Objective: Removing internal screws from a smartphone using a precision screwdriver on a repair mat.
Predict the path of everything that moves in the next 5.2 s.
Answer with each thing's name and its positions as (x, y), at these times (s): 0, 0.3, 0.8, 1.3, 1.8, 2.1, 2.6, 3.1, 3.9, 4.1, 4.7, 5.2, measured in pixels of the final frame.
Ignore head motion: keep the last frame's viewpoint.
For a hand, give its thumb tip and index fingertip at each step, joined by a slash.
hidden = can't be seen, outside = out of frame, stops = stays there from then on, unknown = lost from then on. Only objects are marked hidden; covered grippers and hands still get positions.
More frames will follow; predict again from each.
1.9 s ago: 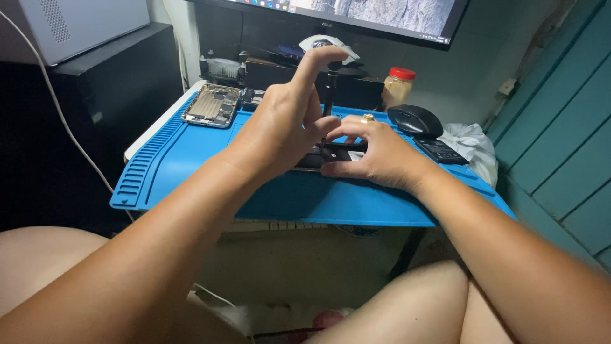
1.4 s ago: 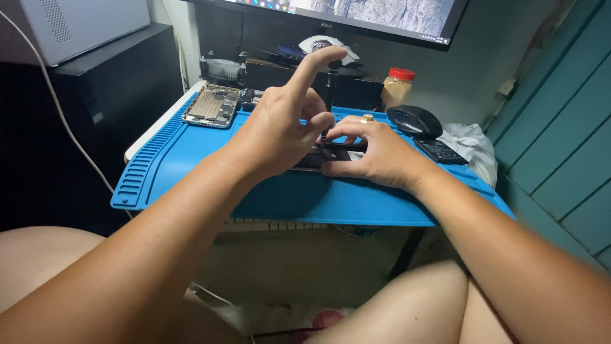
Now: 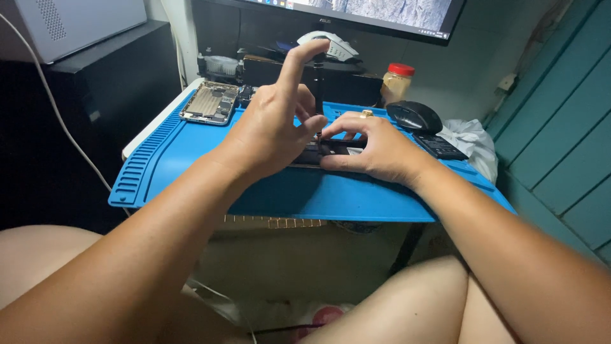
black precision screwdriver: (319, 97) (267, 74) (245, 82) (273, 83) (303, 100) (307, 100) (330, 100) (323, 100) (290, 80) (253, 74) (239, 74) (261, 74)
left hand: (320, 125)/(326, 46) (285, 94)/(274, 61) (262, 90)/(244, 78) (291, 93)/(279, 71) (313, 115)/(305, 93) (316, 117)/(307, 90) (324, 113)/(348, 46) (325, 108)/(335, 46) (306, 94)/(286, 30) (267, 81)/(252, 61) (253, 76)/(234, 56) (277, 83)/(262, 57)
right hand: (323, 165)/(318, 142) (326, 146)/(319, 144) (328, 140)/(319, 142) (329, 150)/(319, 143) (328, 149)/(316, 144) (328, 149)/(317, 144) (327, 151)/(320, 142) (328, 151)/(320, 143) (328, 149)/(318, 144) (326, 154)/(317, 147) (329, 153)/(322, 153) (330, 150)/(321, 153)

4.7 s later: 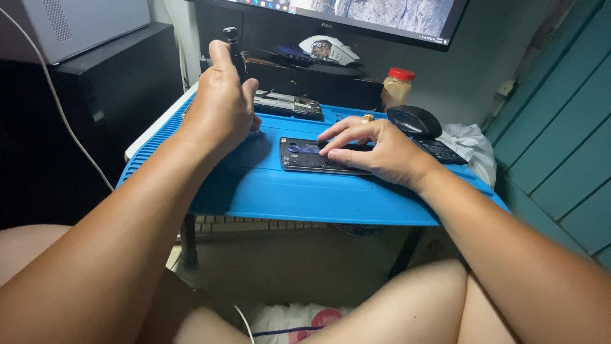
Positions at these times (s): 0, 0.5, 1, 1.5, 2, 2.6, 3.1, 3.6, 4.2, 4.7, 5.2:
black precision screwdriver: (242, 77) (264, 78) (287, 90) (314, 105) (328, 109) (328, 108) (328, 110) (327, 108) (316, 96) (246, 84) (261, 89)
left hand: (255, 79)/(238, 59) (279, 86)/(265, 61) (302, 104)/(278, 36) (323, 125)/(317, 56) (325, 132)/(340, 59) (328, 117)/(340, 56) (332, 127)/(343, 57) (328, 130)/(340, 56) (319, 120)/(314, 37) (259, 92)/(245, 73) (274, 98)/(249, 50)

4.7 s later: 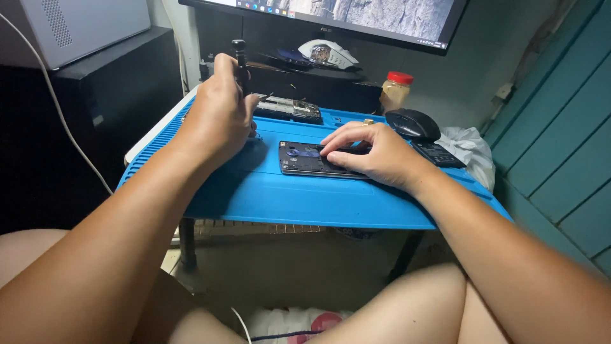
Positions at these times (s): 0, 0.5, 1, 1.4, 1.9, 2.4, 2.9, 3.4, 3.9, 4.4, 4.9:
black precision screwdriver: (245, 88) (261, 93) (279, 102) (293, 102) stops
left hand: (259, 97)/(244, 78) (273, 102)/(249, 55) (289, 117)/(273, 53) (294, 118)/(299, 51) (298, 115)/(301, 50) (305, 116)/(315, 52) (301, 105)/(311, 50) (301, 110)/(309, 51) (301, 113)/(315, 51) (304, 118)/(311, 48) (298, 118)/(310, 48)

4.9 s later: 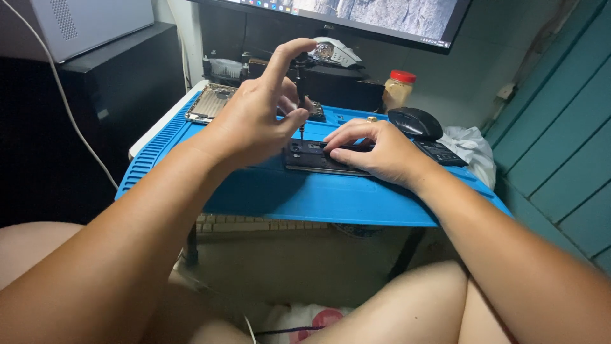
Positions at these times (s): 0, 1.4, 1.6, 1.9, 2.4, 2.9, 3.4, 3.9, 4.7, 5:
black precision screwdriver: (301, 96) (252, 84) (253, 85) (248, 76) (259, 81) stops
left hand: (303, 114)/(315, 44) (262, 93)/(248, 77) (264, 95)/(251, 76) (261, 78)/(250, 68) (273, 86)/(263, 72) (273, 88)/(266, 71) (272, 88)/(262, 68) (273, 88)/(263, 66) (271, 85)/(258, 61) (271, 87)/(259, 63)

